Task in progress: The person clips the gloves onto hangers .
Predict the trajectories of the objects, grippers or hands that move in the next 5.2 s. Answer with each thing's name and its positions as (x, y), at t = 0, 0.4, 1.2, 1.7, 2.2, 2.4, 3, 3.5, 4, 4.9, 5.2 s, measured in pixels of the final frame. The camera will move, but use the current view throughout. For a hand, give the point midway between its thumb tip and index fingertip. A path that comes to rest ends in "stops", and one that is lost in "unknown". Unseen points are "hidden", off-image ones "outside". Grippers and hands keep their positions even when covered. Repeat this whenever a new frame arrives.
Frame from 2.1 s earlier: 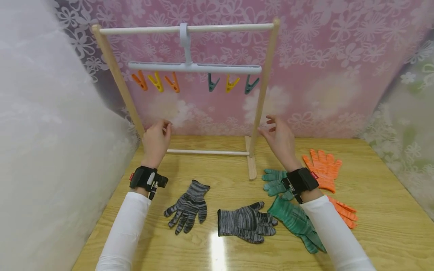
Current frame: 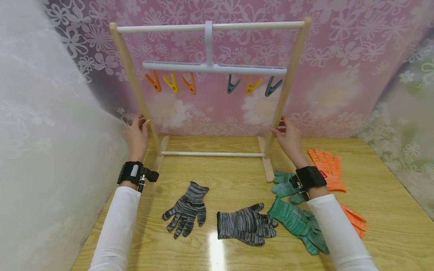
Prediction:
wooden drying rack: (212, 93) (223, 94) (242, 95) (252, 95) (256, 96) (259, 96) stops
pale blue hanger with colored clips: (214, 69) (226, 69) (249, 71) (261, 71) (265, 71) (270, 72) stops
green knit glove: (291, 187) (299, 189) (316, 190) (325, 192) (330, 193) (333, 194) (337, 202) stops
orange knit glove: (329, 169) (335, 170) (347, 173) (350, 175) (351, 174) (351, 174) (346, 177) stops
orange knit glove: (351, 218) (363, 227) (384, 237) (396, 244) (404, 249) (407, 251) (387, 262) stops
left hand: (151, 117) (160, 118) (177, 121) (184, 122) (188, 123) (190, 124) (191, 125) (191, 125) (180, 123) (182, 153) (189, 168)
right hand: (276, 124) (286, 125) (306, 126) (314, 127) (319, 127) (321, 128) (323, 129) (330, 126) (343, 115) (211, 107) (208, 95)

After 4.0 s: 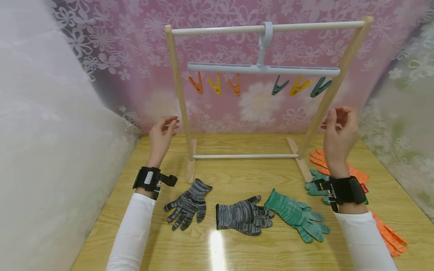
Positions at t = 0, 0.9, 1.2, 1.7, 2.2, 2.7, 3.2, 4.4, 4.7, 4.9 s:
pale blue hanger with colored clips: (262, 69) (262, 69) (262, 69) (260, 70) (261, 70) (255, 71) (254, 72) stops
gray striped glove: (191, 203) (191, 203) (191, 203) (191, 203) (193, 205) (194, 205) (195, 205) (199, 167) (197, 165) (199, 162)
left hand: (180, 119) (183, 147) (189, 162) (195, 186) (197, 192) (199, 192) (205, 188) (203, 154) (199, 147) (200, 144)
right hand: (332, 108) (209, 103) (207, 92) (202, 89) (198, 89) (194, 98) (198, 103) (199, 102) stops

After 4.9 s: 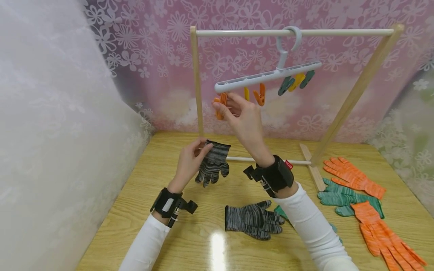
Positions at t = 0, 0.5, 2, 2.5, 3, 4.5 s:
gray striped glove: (214, 162) (216, 156) (220, 141) (221, 139) (221, 139) (227, 140)
left hand: (215, 144) (217, 139) (216, 119) (215, 115) (217, 113) (215, 122)
right hand: (220, 101) (221, 100) (224, 98) (223, 98) (225, 100) (251, 101)

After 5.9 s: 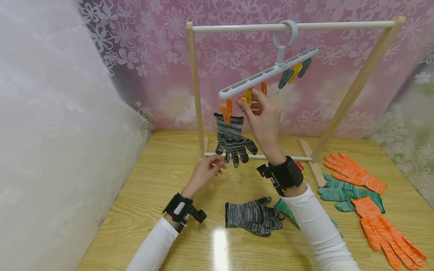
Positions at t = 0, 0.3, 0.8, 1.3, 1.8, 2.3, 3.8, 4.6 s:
gray striped glove: (254, 216) (254, 216) (254, 216) (252, 214) (246, 203) (244, 198) (234, 177) (230, 164)
left hand: (228, 162) (234, 192) (234, 210) (233, 209) (230, 189) (231, 184) (228, 154) (228, 143)

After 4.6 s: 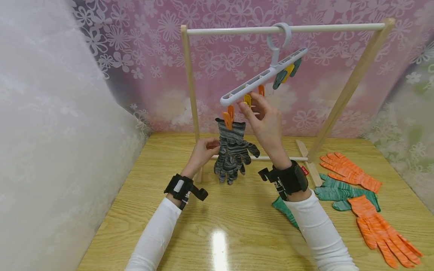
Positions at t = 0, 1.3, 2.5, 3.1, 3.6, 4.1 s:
gray striped glove: (227, 165) (233, 150) (245, 139) (247, 136) stops
left hand: (224, 144) (229, 127) (235, 123) (239, 118) (240, 117) (233, 117)

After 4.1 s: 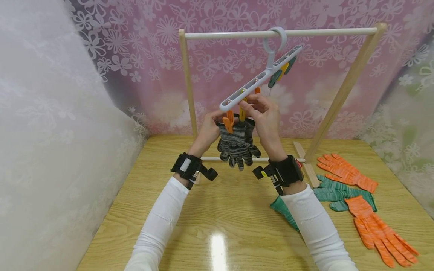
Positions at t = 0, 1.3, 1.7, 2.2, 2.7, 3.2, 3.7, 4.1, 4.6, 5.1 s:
gray striped glove: (246, 135) (245, 133) (245, 133) (246, 135) (249, 137) (249, 135) (254, 135) (259, 136) (261, 139) (261, 139)
left hand: (231, 119) (236, 112) (237, 113) (235, 111) (234, 113) (234, 110) (248, 97) (263, 94) (265, 97) (266, 98)
right hand: (245, 101) (245, 103) (247, 103) (248, 106) (248, 116) (251, 128) (257, 136) (268, 145) (287, 172) (287, 197)

